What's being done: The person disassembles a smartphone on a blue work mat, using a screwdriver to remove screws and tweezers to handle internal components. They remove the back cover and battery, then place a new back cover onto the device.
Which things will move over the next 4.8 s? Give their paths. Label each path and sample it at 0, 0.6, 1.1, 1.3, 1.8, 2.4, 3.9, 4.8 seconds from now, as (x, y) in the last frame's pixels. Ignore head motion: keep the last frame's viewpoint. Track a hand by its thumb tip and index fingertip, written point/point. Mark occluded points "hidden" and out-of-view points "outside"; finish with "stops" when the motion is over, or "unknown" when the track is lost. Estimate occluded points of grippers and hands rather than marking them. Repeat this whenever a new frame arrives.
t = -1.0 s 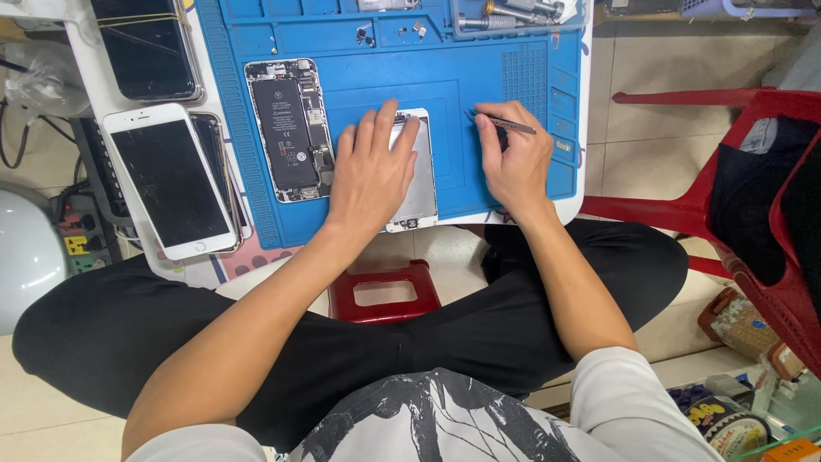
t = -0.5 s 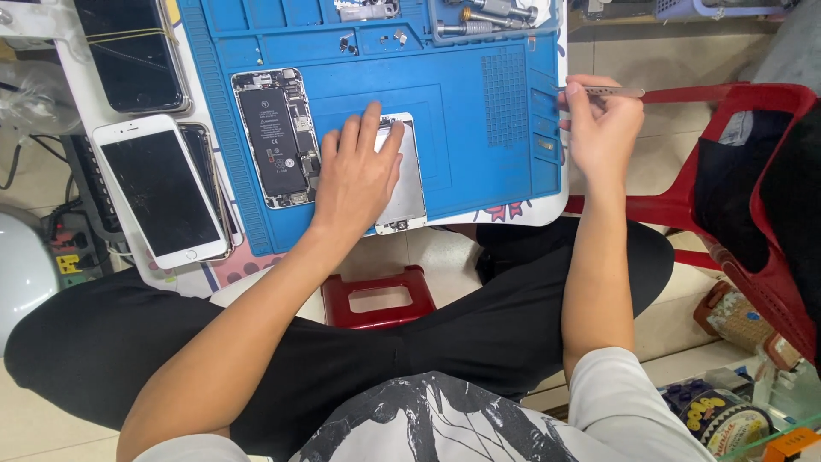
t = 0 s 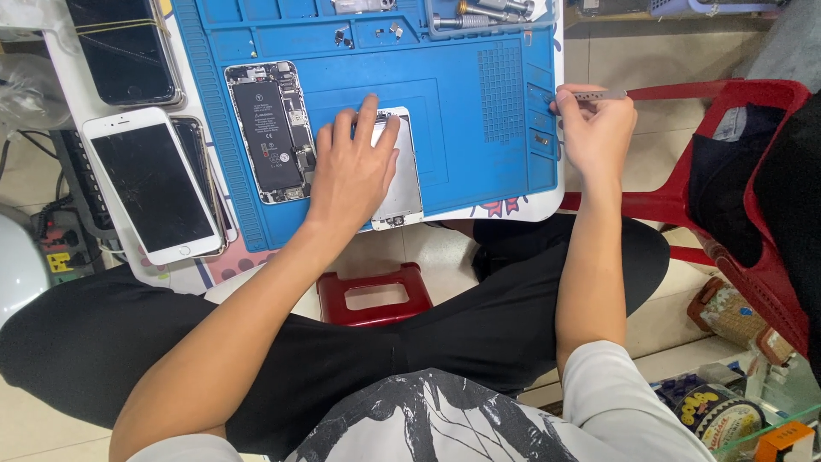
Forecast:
curved metal tweezers: (589, 96) (584, 96) (469, 121) (458, 121) (452, 115) (479, 111) (451, 133) (449, 111)
left hand: (393, 149)/(391, 119) (391, 149)/(388, 121) (401, 154)/(401, 141) (397, 155)/(393, 150) (389, 141)/(387, 143) (382, 111)/(375, 118) (387, 112)/(381, 119) (384, 146)/(380, 115)
right hand: (564, 92)/(556, 93) (562, 90)/(554, 92) (439, 131)/(432, 128) (426, 133)/(420, 131) (420, 128)/(414, 128) (448, 109)/(451, 108) (417, 130)/(423, 129) (425, 106)/(426, 110)

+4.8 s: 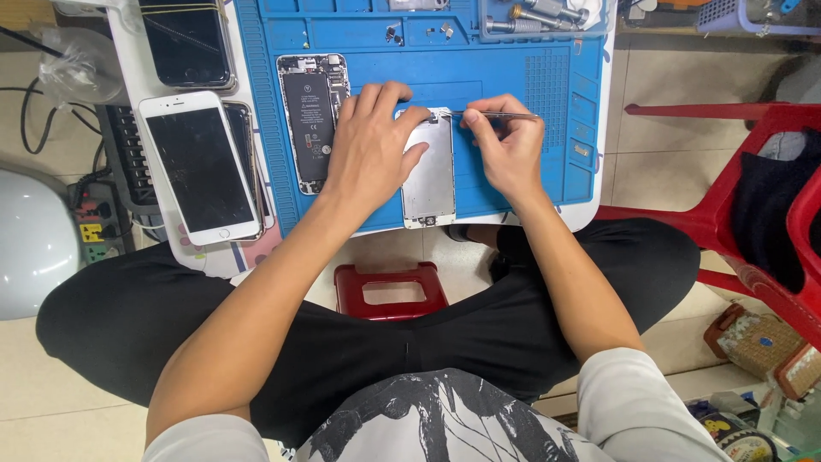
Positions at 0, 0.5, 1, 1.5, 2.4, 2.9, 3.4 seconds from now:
left hand: (423, 145)/(423, 115) (421, 145)/(428, 122) (421, 146)/(428, 120) (421, 145)/(427, 120) (421, 146)/(428, 120) (420, 144)/(426, 126) (425, 166)/(433, 151)
right hand: (470, 109)/(469, 113) (466, 113)/(465, 118) (465, 114)/(464, 117) (469, 111)/(468, 116) (467, 113)/(466, 117) (525, 105)/(493, 96) (518, 125)/(485, 95)

